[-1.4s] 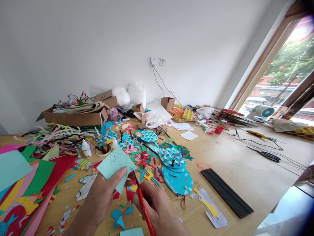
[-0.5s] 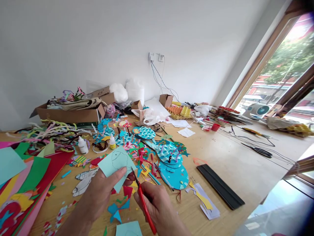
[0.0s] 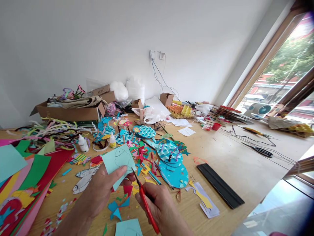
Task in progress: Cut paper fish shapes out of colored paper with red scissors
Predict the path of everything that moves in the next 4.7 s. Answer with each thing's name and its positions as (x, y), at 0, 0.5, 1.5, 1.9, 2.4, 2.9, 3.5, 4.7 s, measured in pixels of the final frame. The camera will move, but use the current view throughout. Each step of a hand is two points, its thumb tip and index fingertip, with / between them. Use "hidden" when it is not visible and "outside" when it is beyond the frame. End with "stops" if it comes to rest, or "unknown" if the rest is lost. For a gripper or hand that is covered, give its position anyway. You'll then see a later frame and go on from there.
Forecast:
red-handled scissors: (143, 195) (146, 196) (148, 197) (148, 198) (149, 200) (150, 201) (150, 199) (150, 203)
light blue paper with a fish drawing: (119, 165) (121, 166) (124, 167) (125, 168) (126, 169) (127, 170) (127, 170) (128, 173)
left hand: (130, 166)/(129, 165) (131, 168)/(132, 168) (134, 170)/(134, 172) (135, 171)/(134, 173) (136, 171)/(136, 173) (137, 172)/(137, 174) (137, 173)/(137, 177) (136, 177)/(138, 181)
right hand: (134, 193)/(144, 207) (136, 194)/(143, 210) (139, 196)/(145, 212) (140, 198)/(151, 212) (140, 199)/(148, 213) (140, 199)/(149, 215) (141, 200)/(149, 215) (142, 203)/(155, 215)

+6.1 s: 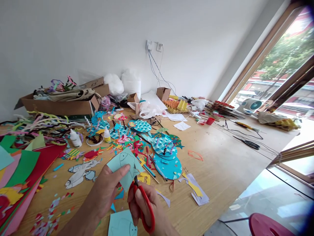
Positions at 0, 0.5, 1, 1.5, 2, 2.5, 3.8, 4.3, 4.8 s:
red-handled scissors: (139, 195) (141, 194) (143, 196) (142, 197) (141, 200) (143, 202) (145, 203) (147, 205) (149, 208)
light blue paper with a fish drawing: (126, 168) (128, 167) (126, 174) (126, 174) (129, 176) (130, 177) (131, 179) (130, 181) (130, 183)
left hand: (134, 165)/(126, 176) (130, 161)/(128, 155) (131, 169)/(127, 166) (133, 165)/(129, 169) (135, 169)/(129, 165) (135, 167)/(133, 170) (133, 167)/(128, 162) unknown
right hand: (135, 188)/(128, 204) (138, 183)/(129, 199) (136, 187)/(132, 204) (137, 188)/(130, 205) (134, 198)/(128, 203) (137, 192)/(127, 208) (137, 192)/(133, 211) (137, 193)/(129, 210) (135, 197)/(130, 217)

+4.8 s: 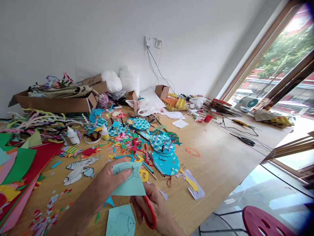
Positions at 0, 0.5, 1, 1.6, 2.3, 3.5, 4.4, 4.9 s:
light blue paper with a fish drawing: (128, 179) (128, 182) (126, 186) (124, 187) (124, 188) (122, 190) (124, 189) (129, 185)
left hand: (135, 168)/(130, 163) (133, 170)/(131, 168) (134, 175)/(131, 179) (131, 177)/(128, 180) (131, 177)/(128, 181) (125, 177)/(127, 173) (128, 175)/(128, 173) (134, 170)/(129, 176)
right hand: (133, 192)/(128, 211) (131, 194)/(140, 210) (134, 196)/(145, 212) (135, 197)/(145, 210) (135, 197)/(146, 209) (142, 199)/(149, 204) (134, 198)/(147, 207) (130, 192)/(137, 210)

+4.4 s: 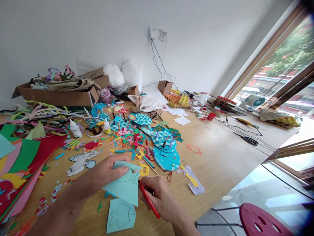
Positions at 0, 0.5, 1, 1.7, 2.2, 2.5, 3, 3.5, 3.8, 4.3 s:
red-handled scissors: (145, 193) (149, 199) (148, 198) (149, 199) (150, 199) (148, 196) (148, 196) stops
light blue paper with a fish drawing: (125, 182) (131, 178) (135, 176) (133, 178) (131, 182) (129, 183) (129, 185) stops
left hand: (129, 168)/(129, 167) (135, 164)/(131, 170) (139, 163)/(134, 171) (136, 164)/(135, 163) (135, 168)/(137, 169) (134, 170)/(135, 169) (136, 167)/(132, 173) (137, 170)/(132, 175) (137, 170)/(131, 176) (135, 169)/(131, 173)
right hand: (135, 190)/(147, 199) (132, 185)/(138, 202) (134, 183)/(140, 205) (132, 186)/(131, 204) (134, 189)/(135, 209) (134, 188)/(144, 206) (136, 191)/(147, 204) stops

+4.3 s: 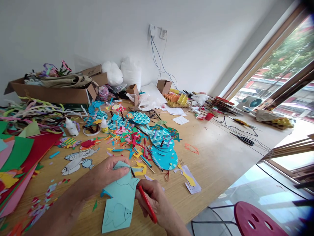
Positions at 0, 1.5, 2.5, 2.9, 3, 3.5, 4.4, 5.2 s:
light blue paper with a fish drawing: (124, 186) (123, 185) (124, 177) (124, 178) (124, 178) (125, 178) (122, 180) (123, 180)
left hand: (132, 168)/(128, 173) (133, 169)/(127, 173) (134, 163)/(127, 170) (136, 163)/(128, 169) (136, 163)/(128, 169) (135, 165)/(129, 170) (132, 167)/(128, 172) (134, 167)/(131, 171)
right hand: (132, 189)/(141, 203) (132, 187)/(141, 203) (130, 185)/(138, 198) (130, 184)/(136, 197) (130, 183)/(136, 197) (131, 184)/(137, 198) (132, 187)/(138, 201) (132, 186)/(139, 201)

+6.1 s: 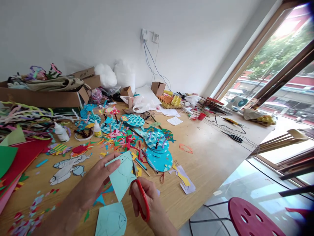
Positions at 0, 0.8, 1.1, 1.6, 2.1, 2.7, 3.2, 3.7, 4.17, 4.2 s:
light blue paper with a fish drawing: (121, 173) (117, 173) (118, 174) (118, 175) (117, 175) (115, 175) stops
left hand: (123, 159)/(122, 160) (128, 162)/(125, 163) (128, 163)/(126, 162) (128, 164)/(128, 163) (129, 164)/(128, 164) (128, 164)/(125, 169) (128, 164)/(123, 171) (128, 165)/(124, 171) (128, 166)/(125, 168) (128, 166)/(125, 168)
right hand: (132, 180)/(130, 197) (129, 183)/(127, 197) (129, 182)/(129, 198) (130, 182)/(131, 199) (129, 182)/(132, 202) (128, 187)/(135, 202) (129, 189)/(135, 204) (129, 191)/(138, 205) (130, 192)/(135, 204) (130, 191)/(135, 204)

